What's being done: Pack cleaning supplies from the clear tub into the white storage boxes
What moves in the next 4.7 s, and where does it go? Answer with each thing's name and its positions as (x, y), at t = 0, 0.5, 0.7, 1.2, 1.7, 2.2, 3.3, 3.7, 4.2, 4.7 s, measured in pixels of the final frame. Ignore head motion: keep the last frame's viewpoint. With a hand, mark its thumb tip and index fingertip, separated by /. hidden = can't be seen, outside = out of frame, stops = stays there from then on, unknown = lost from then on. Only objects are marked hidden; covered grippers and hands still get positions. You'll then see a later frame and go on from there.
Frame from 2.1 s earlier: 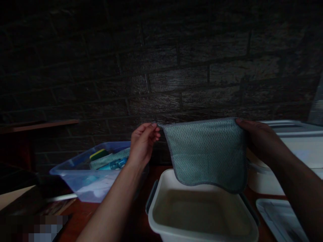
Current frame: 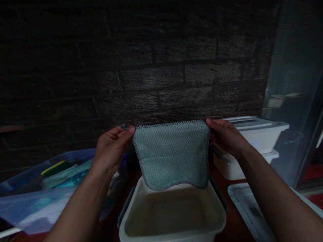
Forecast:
green woven cleaning cloth: (173, 153) (175, 158) (175, 154) (165, 158) (169, 152) (174, 154) (171, 149) (172, 149) (173, 153) (163, 177)
left hand: (136, 130)/(135, 130) (135, 131)/(136, 136) (136, 131)/(136, 139) (126, 126)/(129, 129) (129, 126)/(133, 128) (136, 129)/(136, 134) (136, 131)/(133, 140) (134, 129)/(130, 141) (135, 132)/(132, 142) (135, 137)/(145, 134)
right hand: (207, 120)/(205, 129) (204, 123)/(205, 130) (206, 122)/(205, 126) (201, 124)/(201, 132) (203, 121)/(204, 130) (203, 121)/(203, 127) (201, 124)/(208, 131) (203, 123)/(208, 130) (203, 127)/(205, 131) (194, 182)/(179, 178)

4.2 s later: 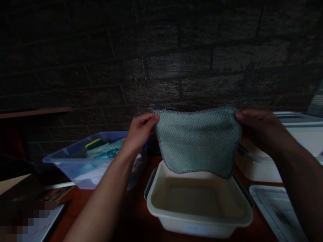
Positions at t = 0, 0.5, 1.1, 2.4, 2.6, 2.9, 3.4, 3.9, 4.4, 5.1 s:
green woven cleaning cloth: (197, 141) (186, 162) (203, 169) (191, 137) (189, 140) (191, 134) (193, 139) (204, 140) (197, 145) (184, 149)
left hand: (161, 117)/(157, 127) (161, 121)/(170, 120) (202, 151)/(202, 131) (149, 108)/(153, 108) (150, 109)/(153, 110) (154, 110)/(156, 112) (156, 112)/(159, 115) (163, 113)/(166, 118) (163, 114)/(165, 122) (168, 118)/(168, 115)
right hand: (234, 117)/(234, 122) (226, 170)/(207, 164) (196, 161)/(192, 154) (238, 109)/(236, 120) (236, 111)/(238, 124) (239, 108)/(238, 121) (241, 106)/(239, 120) (247, 104)/(246, 114) (237, 107)/(236, 117) (215, 146)/(202, 134)

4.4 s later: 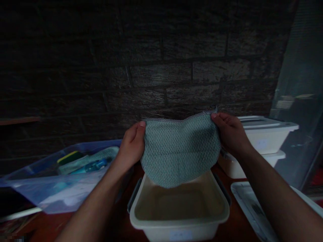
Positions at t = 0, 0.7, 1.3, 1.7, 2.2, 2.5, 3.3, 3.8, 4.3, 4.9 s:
green woven cleaning cloth: (180, 151) (167, 156) (182, 153) (180, 144) (178, 140) (170, 141) (177, 141) (177, 138) (178, 137) (181, 138)
left hand: (147, 123)/(150, 130) (151, 126)/(152, 123) (146, 132)/(149, 126) (142, 130)/(146, 127) (142, 127)/(144, 122) (138, 125)/(139, 121) (146, 131)/(142, 125) (146, 128)/(142, 124) (147, 130)/(143, 126) (145, 124)/(142, 127)
right hand: (211, 115)/(212, 123) (194, 150)/(184, 140) (212, 140)/(209, 132) (213, 137)/(205, 133) (210, 133)/(210, 126) (214, 123)/(211, 118) (213, 126)/(211, 121) (212, 131)/(211, 120) (211, 126)/(209, 125) (212, 116)/(213, 124)

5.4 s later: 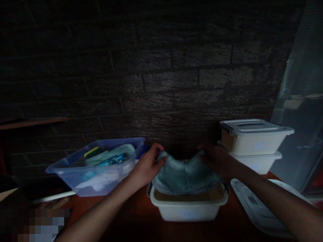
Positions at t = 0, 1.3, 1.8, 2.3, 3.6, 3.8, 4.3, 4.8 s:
green woven cleaning cloth: (185, 175) hidden hidden (189, 193) stops

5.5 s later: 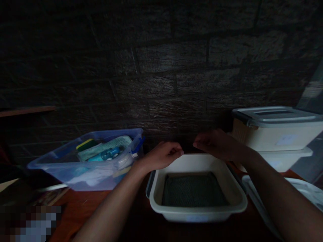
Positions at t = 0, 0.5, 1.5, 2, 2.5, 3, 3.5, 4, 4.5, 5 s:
small blue detergent bottle: (105, 155) (105, 155) (105, 155) (105, 155) (103, 156) (111, 131) (177, 132) (196, 141) (185, 132) (190, 130)
left hand: (183, 153)/(184, 156) (184, 155)/(185, 156) (110, 151)/(112, 146) (96, 160)/(98, 155) unknown
right hand: (194, 145)/(195, 150) (189, 151)/(193, 159) (178, 158)/(180, 165) (109, 153)/(113, 150) (109, 158)/(111, 153) (123, 129)/(120, 127) (186, 102)/(179, 98) (211, 105)/(204, 98) (190, 129)/(178, 127) (196, 122)/(185, 120)

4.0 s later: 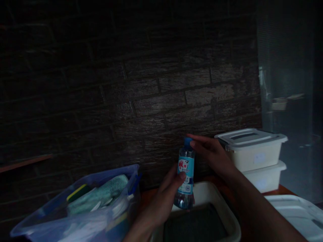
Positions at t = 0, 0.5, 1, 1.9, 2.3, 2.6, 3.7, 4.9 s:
small blue detergent bottle: (186, 174) (175, 167) (179, 164) (174, 160) (170, 159) (168, 166) (173, 170) (174, 171)
left hand: (183, 173)/(186, 165) (179, 173)/(178, 161) (188, 186)/(181, 159) (184, 180)/(180, 160) (180, 176)/(179, 165) (167, 165)/(171, 159) (169, 155)/(172, 154) (168, 154)/(170, 149)
right hand: (190, 144)/(186, 137) (177, 166)/(170, 164) (182, 158)/(175, 156) (180, 176)/(171, 172) (181, 184)/(171, 174) (178, 195)/(166, 174) (182, 195)/(177, 191) (182, 201)/(175, 186)

